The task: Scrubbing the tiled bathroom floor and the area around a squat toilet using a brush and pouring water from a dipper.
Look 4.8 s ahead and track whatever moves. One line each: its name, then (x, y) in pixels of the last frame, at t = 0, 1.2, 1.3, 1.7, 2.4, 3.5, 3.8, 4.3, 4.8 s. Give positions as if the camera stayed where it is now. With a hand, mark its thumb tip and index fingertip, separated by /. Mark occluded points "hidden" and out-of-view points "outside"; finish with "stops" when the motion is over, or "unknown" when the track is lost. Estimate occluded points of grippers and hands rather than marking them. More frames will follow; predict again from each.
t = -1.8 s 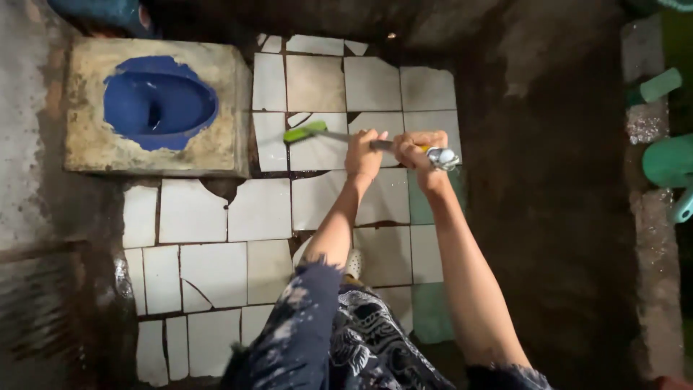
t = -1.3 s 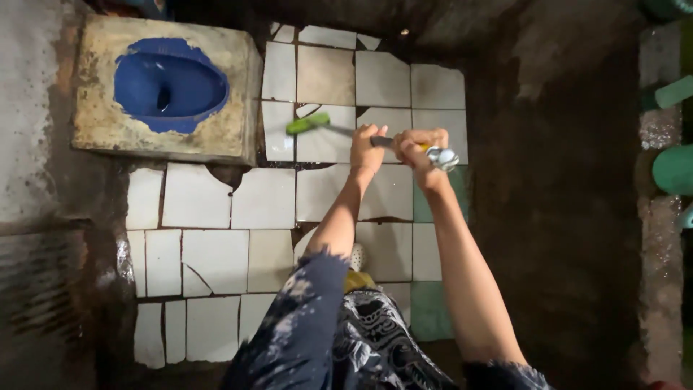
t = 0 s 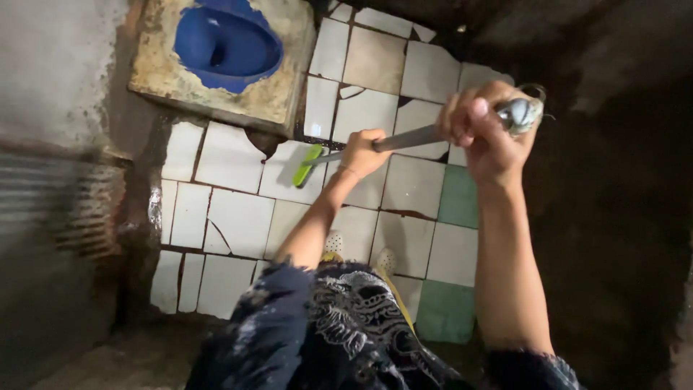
long-handled green scrub brush: (381, 144) (362, 166) (378, 160) (361, 170) (433, 149) (433, 145) (450, 154) (476, 158) (489, 162)
left hand: (390, 141)/(380, 146) (374, 160)/(366, 167) (390, 156)/(382, 162) (363, 171)/(362, 171) (438, 163)/(426, 162) (430, 145)/(420, 149) (447, 155)/(438, 159) (471, 160)/(455, 162) (485, 161)/(466, 164)
right hand: (476, 111)/(476, 137) (459, 160)/(443, 190) (475, 151)/(459, 183) (456, 174)/(441, 200) (510, 118)/(507, 158) (499, 131)/(488, 162) (532, 134)/(514, 168) (565, 143)/(541, 175) (571, 162)/(551, 191)

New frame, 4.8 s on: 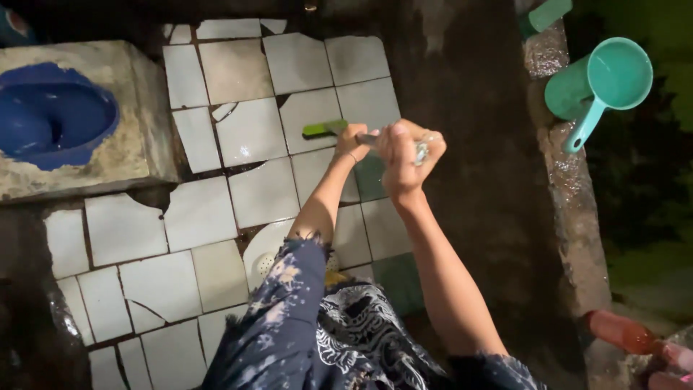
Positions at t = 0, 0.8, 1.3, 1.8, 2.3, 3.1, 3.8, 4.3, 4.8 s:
long-handled green scrub brush: (366, 138) (345, 155) (348, 151) (360, 183) (397, 243) (406, 370) outside outside outside
left hand: (379, 131)/(364, 140) (362, 153)/(351, 158) (364, 145)/(351, 152) (380, 189)/(371, 191) (391, 245)/(387, 246) (390, 360)/(386, 353) outside outside outside
right hand: (399, 124)/(398, 155) (374, 112)/(379, 152) (384, 119)/(384, 152) (392, 186)/(382, 209) (508, 252)/(486, 285) outside outside outside outside

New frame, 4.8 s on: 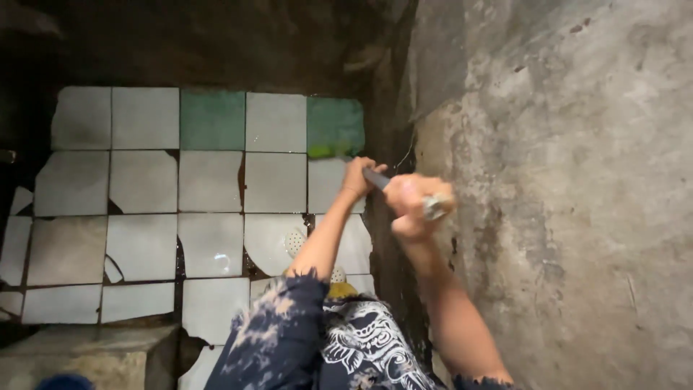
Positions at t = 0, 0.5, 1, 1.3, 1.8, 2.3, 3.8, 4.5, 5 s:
long-handled green scrub brush: (371, 175) (376, 181) (395, 197) (382, 192) (349, 182) (351, 190) (373, 180) (376, 182) (392, 183)
left hand: (389, 165)/(373, 171) (379, 180)/(368, 182) (400, 200)/(396, 188) (396, 181)/(386, 186) (387, 186)/(378, 195) (386, 191)/(377, 195) (405, 186)/(398, 189) (405, 192)/(399, 192) (419, 195)/(410, 198)
right hand: (404, 181)/(403, 206) (427, 170)/(425, 200) (457, 221)/(447, 240) (407, 220)/(405, 243) (391, 194)/(390, 221) (392, 207)/(389, 233) (419, 209)/(416, 230) (423, 219)/(422, 240) (442, 222)/(426, 227)

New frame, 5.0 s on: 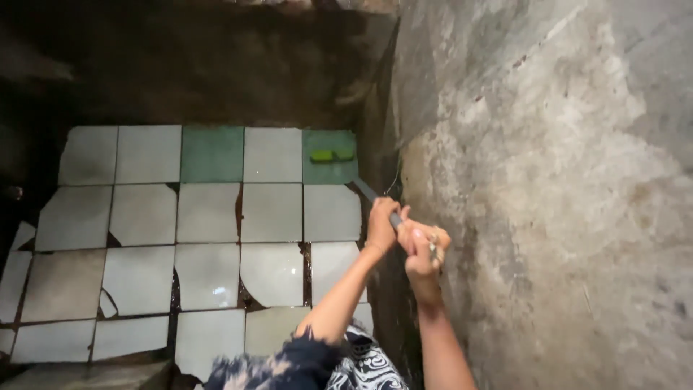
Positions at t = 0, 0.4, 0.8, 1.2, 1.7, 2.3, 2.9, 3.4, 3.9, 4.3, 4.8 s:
long-handled green scrub brush: (376, 198) (382, 197) (356, 194) (338, 198) (376, 188) (382, 187) (391, 192) (348, 177) (247, 168) (215, 158) (218, 131)
left hand: (406, 210)/(397, 214) (392, 201)/(384, 198) (368, 187)/(360, 190) (352, 188)/(342, 195) (389, 189)/(383, 184) (398, 188)/(388, 189) (400, 186)/(388, 189) (366, 174)/(356, 176) (277, 161)/(265, 175) (244, 153)/(242, 152) (263, 124)/(262, 137)
right hand: (417, 227)/(404, 234) (410, 221)/(405, 241) (379, 208)/(378, 233) (404, 209)/(397, 226) (423, 206)/(409, 234) (427, 203)/(420, 230) (443, 215)/(435, 238) (372, 195)/(370, 217) (282, 142)/(285, 167) (213, 139)/(237, 160) (195, 81)/(223, 98)

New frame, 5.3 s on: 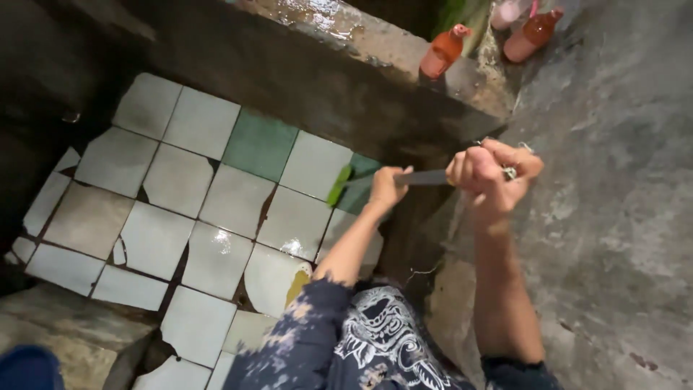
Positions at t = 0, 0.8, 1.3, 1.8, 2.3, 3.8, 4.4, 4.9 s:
long-handled green scrub brush: (403, 179) (369, 163) (291, 146) (238, 113) (200, 64) (114, 2) (113, 4) outside
left hand: (407, 171)/(402, 176) (371, 168)/(371, 163) (301, 136)/(297, 145) (263, 109)/(252, 117) (235, 75)/(226, 78) (135, 10)/(139, 16) (136, 6)/(139, 20) outside/(119, 9)
right hand: (481, 156)/(486, 156) (460, 127)/(460, 147) (349, 128)/(355, 158) (280, 71)/(276, 98) outside/(223, 41) outside outside outside

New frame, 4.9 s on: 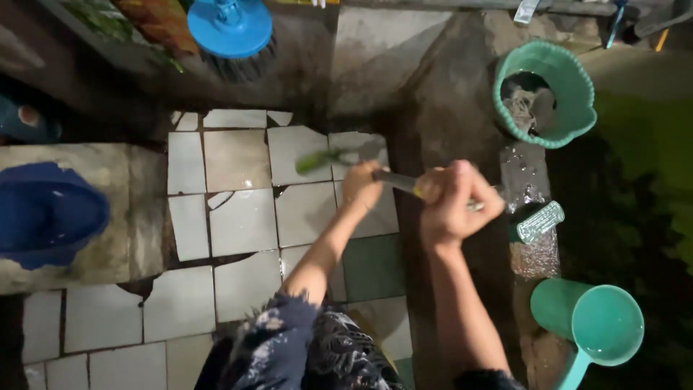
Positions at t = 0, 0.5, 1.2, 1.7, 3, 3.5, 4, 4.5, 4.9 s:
long-handled green scrub brush: (381, 175) (413, 175) (395, 169) (380, 162) (380, 118) (370, 53) (390, 68) stops
teal plastic water dipper: (591, 321) (591, 321) (591, 321) (591, 321) (591, 321) (591, 321) (591, 321) (591, 321) (537, 229)
left hand: (387, 167)/(378, 174) (411, 171)/(403, 177) (389, 172)/(385, 174) (379, 165)/(380, 165) (374, 130)/(371, 130) (372, 80)/(361, 71) (391, 130)/(389, 125) (498, 226)/(494, 219) (474, 242)/(467, 248)
right hand: (465, 162)/(441, 194) (495, 153)/(467, 183) (429, 141)/(417, 169) (426, 132)/(416, 159) (431, 72)/(424, 104) (377, 89)/(393, 64) (388, 115)/(403, 91) (573, 243)/(598, 255) (514, 244)/(508, 257)

